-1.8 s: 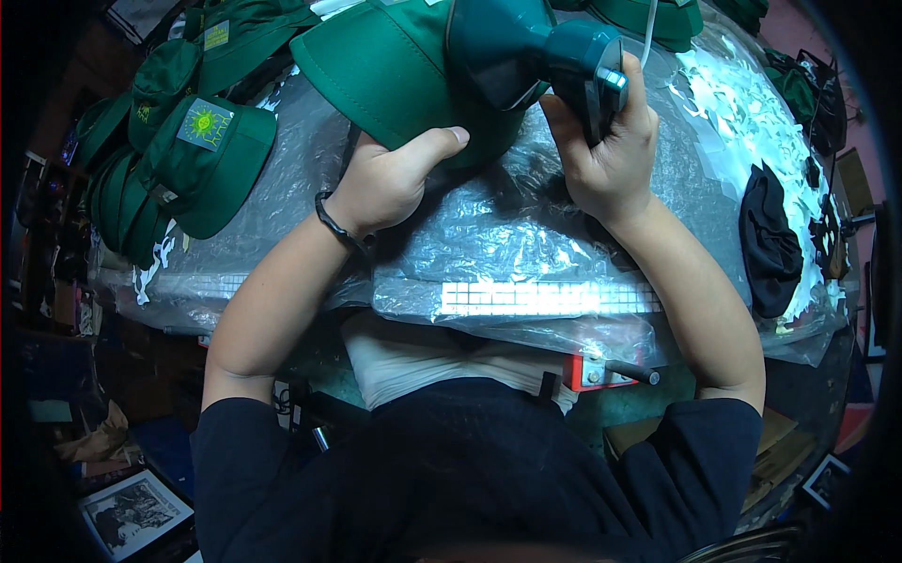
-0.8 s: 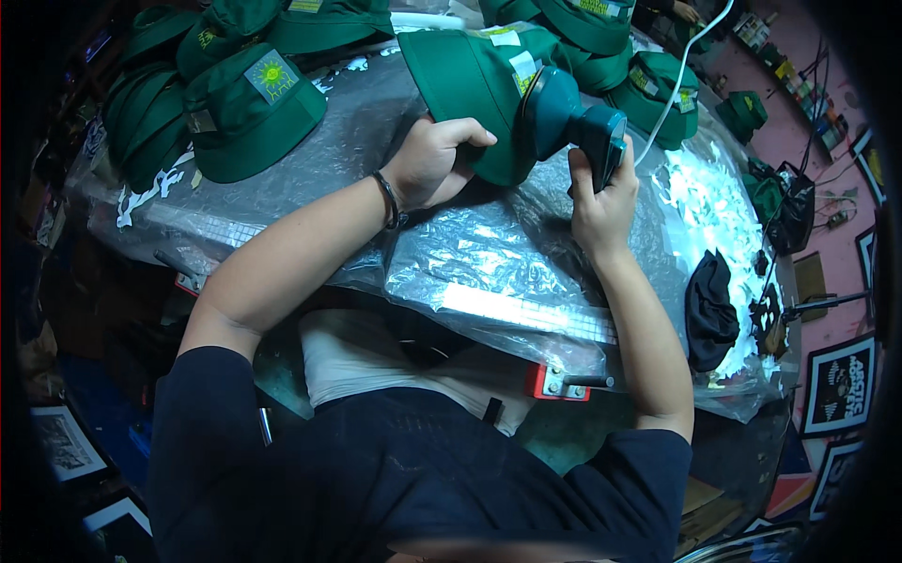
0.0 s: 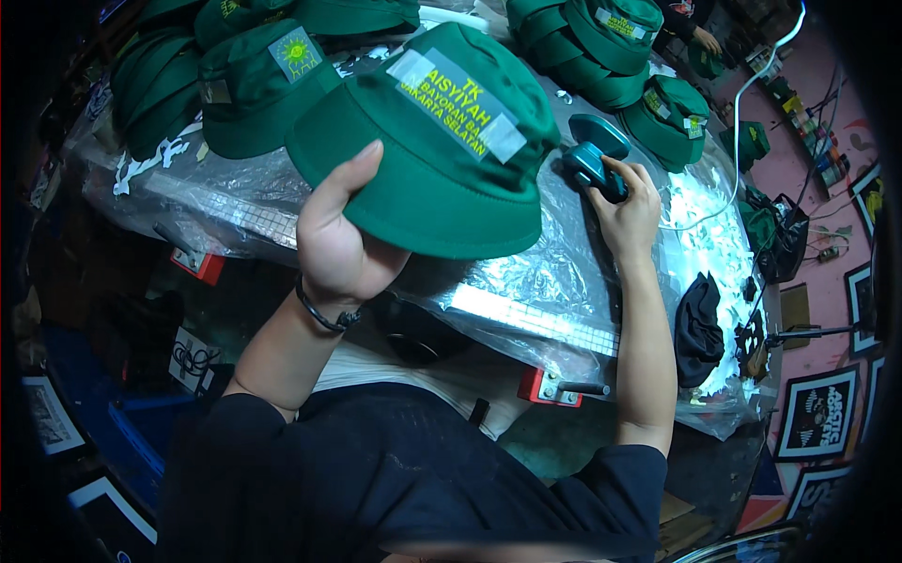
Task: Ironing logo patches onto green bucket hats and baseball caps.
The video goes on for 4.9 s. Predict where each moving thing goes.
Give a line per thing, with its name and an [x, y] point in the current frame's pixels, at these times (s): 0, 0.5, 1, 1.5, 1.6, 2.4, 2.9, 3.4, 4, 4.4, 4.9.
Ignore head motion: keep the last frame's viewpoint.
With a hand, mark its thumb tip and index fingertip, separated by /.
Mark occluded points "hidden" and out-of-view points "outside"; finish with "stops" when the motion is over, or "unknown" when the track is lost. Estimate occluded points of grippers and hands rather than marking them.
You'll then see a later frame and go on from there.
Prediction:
green bucket hat with yellow text and sun patches: [430, 141] [390, 174] [446, 242] [462, 243] [459, 244] [458, 223] [465, 225] [473, 224] [478, 228] [476, 230] [464, 231]
teal handheld iron: [595, 158] [618, 181] stops
black cloth: [698, 331] [698, 331] [698, 331] [698, 331] [698, 331] [698, 317] [675, 277] hidden hidden hidden [711, 301]
small piece of white tape: [503, 138] [472, 202] [511, 244] [555, 294] [546, 292] [498, 283] [546, 281] [565, 260] [595, 226] [583, 217] [569, 233]
small piece of white tape: [410, 69] [383, 107] [498, 173] [514, 179] [508, 181] [424, 159] [481, 171] [518, 179] [538, 193] [546, 223] [526, 224]
left hand: [350, 146]/[403, 123] [293, 208]/[355, 160] [384, 264]/[442, 216] [414, 249]/[470, 217] [414, 249]/[468, 220] [334, 240]/[392, 206] [376, 250]/[432, 206] [418, 253]/[468, 207] [452, 277]/[490, 229] [477, 308]/[507, 262] [466, 311]/[495, 257]
right hand: [596, 190]/[611, 164] [614, 215]/[627, 183] [522, 334]/[539, 326] [543, 329]/[552, 325] [535, 336]/[548, 333] [692, 330]/[709, 319] [702, 265]/[716, 251] [587, 311]/[573, 277] [614, 284]/[628, 251] [568, 262]/[607, 240] [571, 282]/[584, 243]

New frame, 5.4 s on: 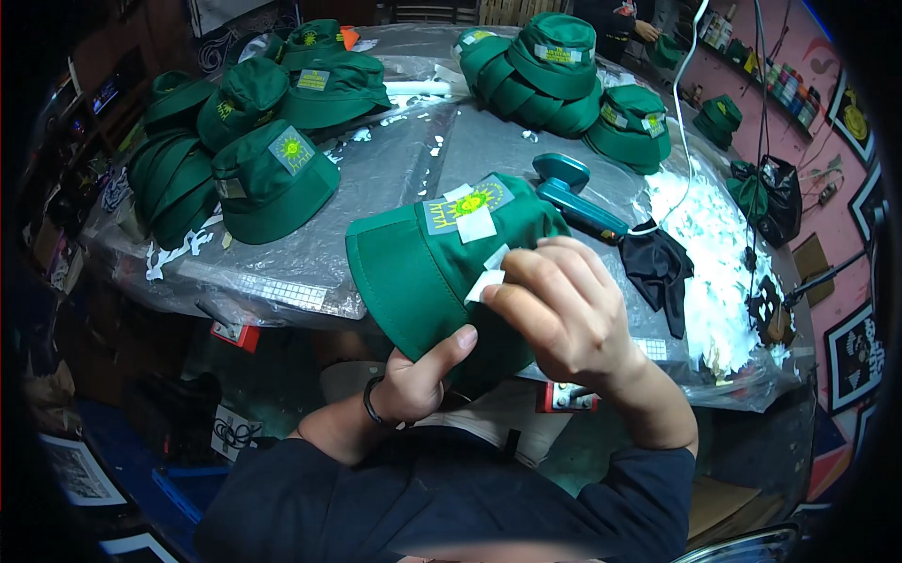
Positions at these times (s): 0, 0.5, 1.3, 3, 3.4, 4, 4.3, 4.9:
green bucket hat with yellow text and sun patches: [444, 270] [453, 269] [467, 271] [450, 258] [445, 256] [428, 202] [447, 210] [459, 206]
small piece of white tape: [485, 286] [528, 251] [603, 214] hidden hidden hidden hidden hidden
small piece of white tape: [496, 258] [504, 257] [525, 256] hidden hidden hidden hidden hidden
left hand: [465, 337]/[479, 296] [465, 330]/[480, 293] [453, 331]/[470, 285] [373, 305]/[403, 273] [394, 294]/[427, 255] [401, 238]/[429, 194] [438, 252]/[465, 207] [459, 245]/[469, 207]
right hand: [507, 308]/[496, 277] [517, 290]/[547, 252] [552, 252]/[608, 197] [736, 368]/[740, 373] [739, 352]/[746, 342] [570, 202]/[586, 178] [519, 278]/[506, 226] [536, 268]/[519, 235]

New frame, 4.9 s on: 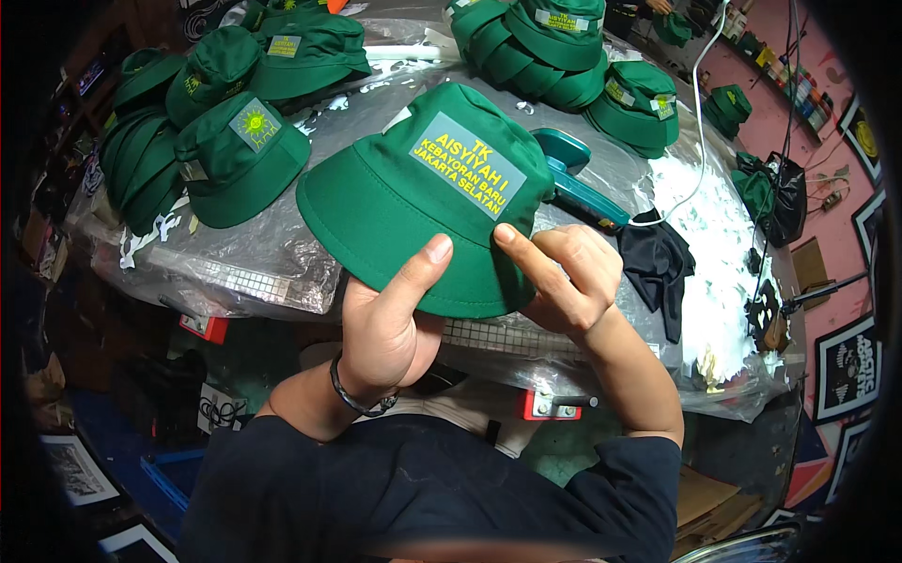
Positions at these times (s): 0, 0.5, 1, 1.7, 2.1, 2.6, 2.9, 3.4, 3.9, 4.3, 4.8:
green bucket hat with yellow text and sun patches: [430, 194] [417, 196] [362, 169] [370, 131] [369, 144] stops
teal handheld iron: [575, 180] [575, 180] [559, 173] [549, 104] [489, 166] stops
left hand: [426, 244]/[442, 196] [408, 239]/[424, 192] [383, 217]/[372, 168] [407, 174]/[412, 161] [425, 202]/[430, 185] [427, 211]/[427, 198] [425, 215]/[431, 203] [421, 210]/[429, 194] [425, 220]/[436, 203] stops
right hand: [522, 268]/[502, 231] [510, 267]/[489, 229] [576, 210]/[592, 181] [542, 150]/[565, 126] [489, 221]/[528, 164] [492, 219]/[540, 167] stops

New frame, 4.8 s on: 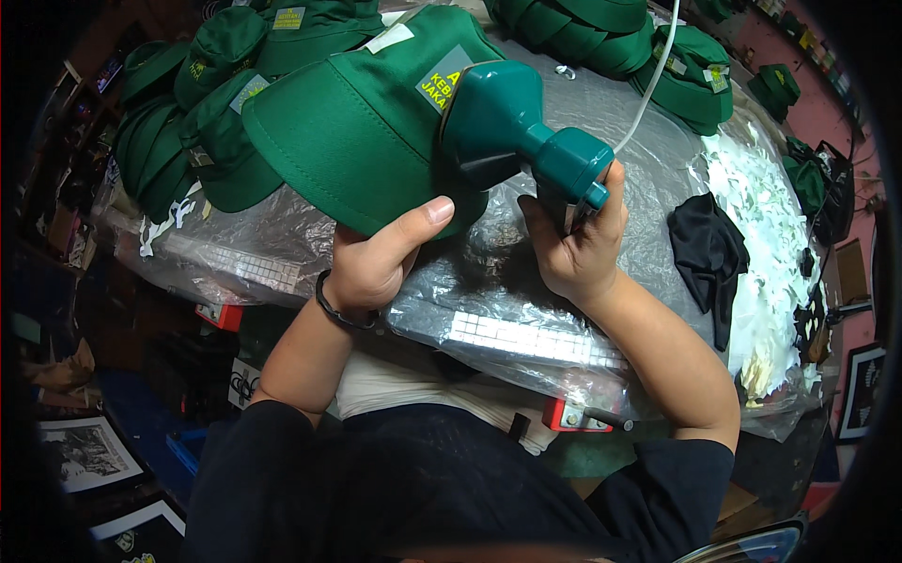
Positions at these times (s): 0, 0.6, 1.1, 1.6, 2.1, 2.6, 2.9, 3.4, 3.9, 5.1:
green bucket hat with yellow text and sun patches: [371, 118] [368, 120] [366, 116] [368, 117] [372, 118] [372, 115] [373, 116] [373, 117] [375, 116] [398, 140]
teal handheld iron: [527, 138] [527, 139] [525, 140] [525, 138] [524, 139] [525, 137] [525, 138] [523, 137] [527, 136] [562, 131]
left hand: [438, 204]/[446, 178] [437, 203]/[447, 181] [425, 198]/[442, 175] [423, 198]/[444, 180] [421, 199]/[444, 166] [419, 203]/[444, 163] [421, 203]/[446, 164] [420, 204]/[445, 161] [421, 201]/[445, 159] [473, 251]/[476, 225]
right hand: [519, 202]/[576, 143] [518, 200]/[571, 142] [515, 204]/[567, 143] [514, 204]/[565, 143] [515, 204]/[567, 143] [514, 203]/[567, 144] [514, 204]/[569, 143] [514, 202]/[567, 141] [515, 202]/[570, 142] [542, 195]/[600, 136]

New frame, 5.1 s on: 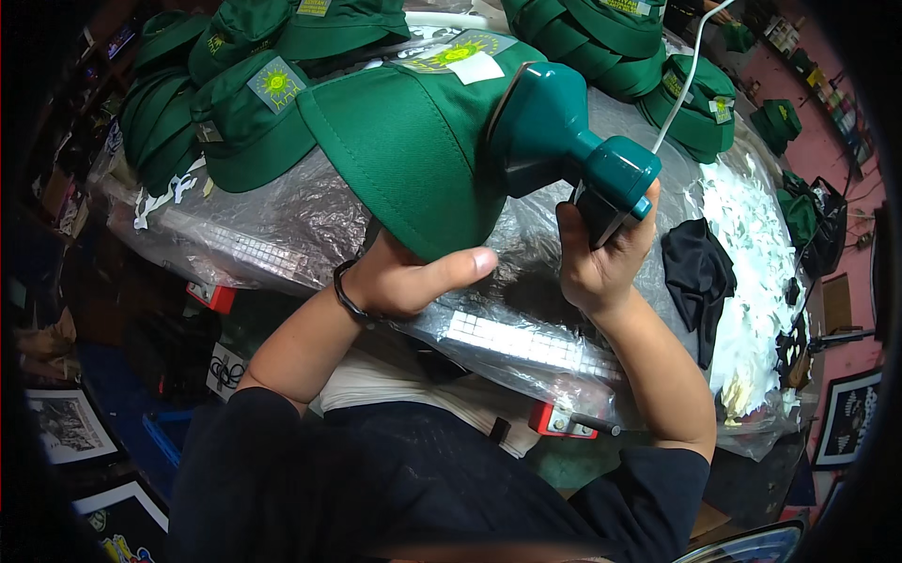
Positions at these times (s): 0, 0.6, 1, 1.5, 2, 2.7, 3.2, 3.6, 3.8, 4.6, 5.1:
teal handheld iron: [575, 148] [561, 155] [555, 158] [553, 157] [551, 157] [549, 156] [549, 156] [549, 156] [550, 156] [545, 150] [567, 139]
left hand: [481, 253]/[485, 228] [459, 275]/[481, 228] [456, 277]/[478, 230] [462, 280]/[479, 188] [464, 281]/[480, 192] [470, 271]/[486, 222] [469, 268]/[489, 211] [462, 275]/[482, 216] [466, 274]/[486, 211] [468, 235]/[485, 204] [419, 209]/[445, 156]
right hand: [551, 205]/[610, 156] [537, 213]/[602, 161] [532, 214]/[595, 163] unknown

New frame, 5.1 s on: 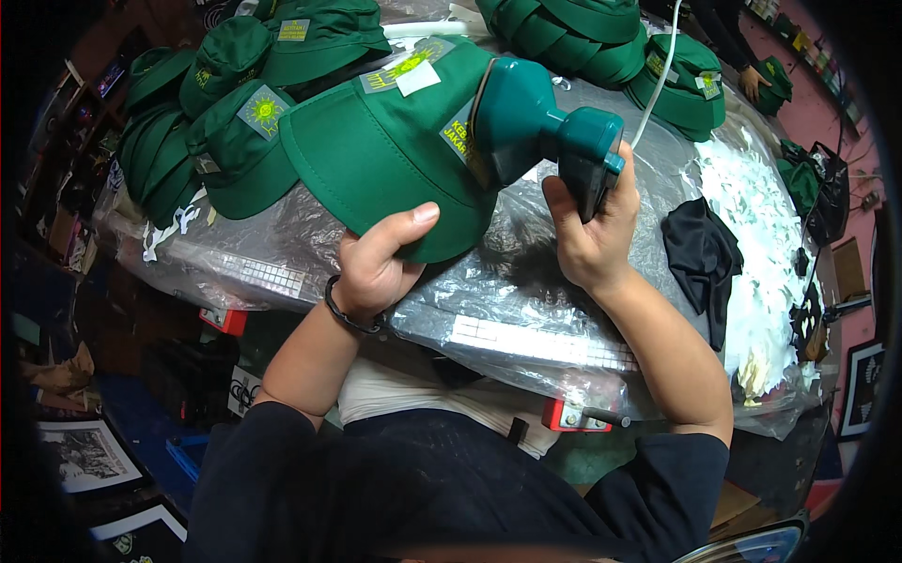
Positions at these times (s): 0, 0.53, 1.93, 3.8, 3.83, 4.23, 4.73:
green bucket hat with yellow text and sun patches: [395, 144] [395, 148] [406, 143] [387, 231] [391, 233] [417, 238] [416, 237]
teal handheld iron: [550, 134] [550, 136] [527, 131] [591, 218] stops
left hand: [410, 218]/[430, 164] [423, 223]/[442, 184] [449, 217]/[466, 204] [332, 229]/[388, 190] [349, 235]/[400, 196] [372, 241]/[427, 203] [380, 254]/[422, 206]
right hand: [545, 179]/[583, 131] [545, 181]/[584, 137] [542, 182]/[578, 129] [537, 340]/[492, 263] [530, 345]/[485, 269] [514, 355]/[460, 281] [509, 357]/[456, 284]

